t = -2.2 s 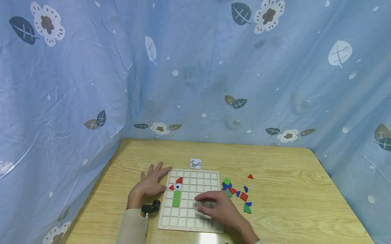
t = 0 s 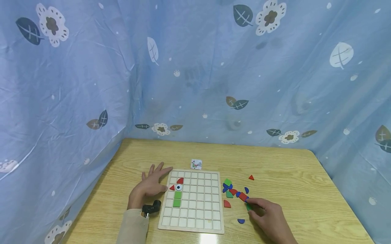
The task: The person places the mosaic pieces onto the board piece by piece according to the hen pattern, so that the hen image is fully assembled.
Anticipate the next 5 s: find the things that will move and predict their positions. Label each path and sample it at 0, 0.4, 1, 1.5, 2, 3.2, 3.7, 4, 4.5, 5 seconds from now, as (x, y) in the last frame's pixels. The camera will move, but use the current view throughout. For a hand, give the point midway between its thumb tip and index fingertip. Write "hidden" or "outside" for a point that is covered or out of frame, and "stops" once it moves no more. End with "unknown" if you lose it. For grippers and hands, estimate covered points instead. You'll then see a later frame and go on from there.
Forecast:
dark green quarter-circle tile: (249, 207) (250, 206) (231, 203) (206, 204) (185, 209) (177, 211) stops
right hand: (249, 208) (251, 208) (232, 205) (206, 206) (185, 211) (172, 214) (174, 215) (186, 212) (219, 201) (230, 188)

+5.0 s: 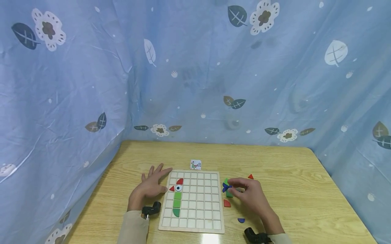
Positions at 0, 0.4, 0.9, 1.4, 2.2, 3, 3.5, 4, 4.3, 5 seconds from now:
light green square tile: (227, 182) (226, 181) (228, 178) (228, 178) (230, 188) (205, 211) (190, 214) (184, 213) stops
right hand: (229, 188) (227, 183) (231, 177) (230, 177) (232, 189) (207, 211) (191, 215) (184, 215) (182, 215) (201, 203)

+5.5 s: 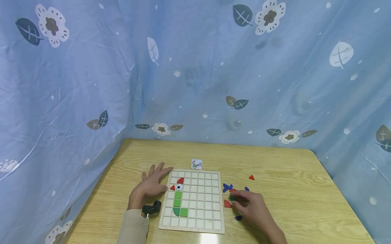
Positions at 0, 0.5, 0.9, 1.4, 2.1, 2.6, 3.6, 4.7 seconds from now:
dark green quarter-circle tile: (232, 198) (233, 204) (234, 204) (240, 211) (238, 210) (228, 205) (193, 214) (192, 212)
right hand: (231, 201) (233, 203) (232, 204) (242, 211) (237, 212) (227, 207) (191, 215) (193, 210)

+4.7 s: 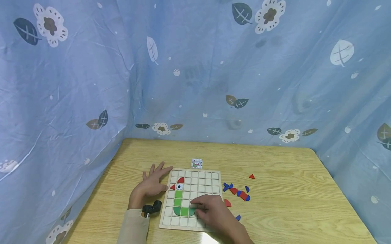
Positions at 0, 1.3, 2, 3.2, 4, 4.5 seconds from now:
red quarter-circle tile: (228, 203) (227, 199) (225, 195) (222, 198) (195, 199) (186, 202)
right hand: (194, 209) (230, 206) (224, 197) (223, 199) (195, 201) (185, 205)

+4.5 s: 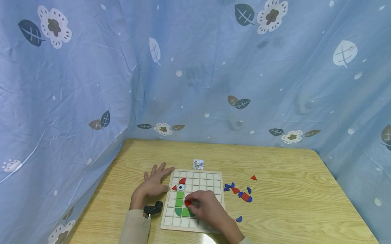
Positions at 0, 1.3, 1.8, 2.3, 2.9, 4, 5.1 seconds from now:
red square tile: (245, 197) (245, 197) (245, 197) (246, 198) (245, 197) (237, 197) (202, 204)
right hand: (187, 206) (187, 204) (213, 206) (246, 202) (248, 197) (239, 199) (201, 204)

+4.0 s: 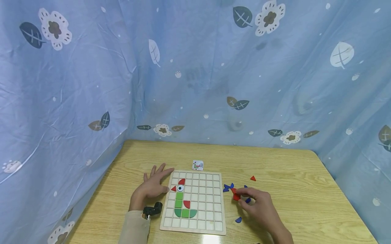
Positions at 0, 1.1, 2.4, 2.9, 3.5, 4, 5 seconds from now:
red square tile: (236, 197) (201, 204) (194, 205) stops
red quarter-circle tile: (234, 190) (234, 190) (234, 190) (234, 193) (235, 197) (234, 197) (233, 200)
right hand: (238, 199) (200, 204) (194, 205) (223, 194) (233, 200) (236, 199) (232, 201)

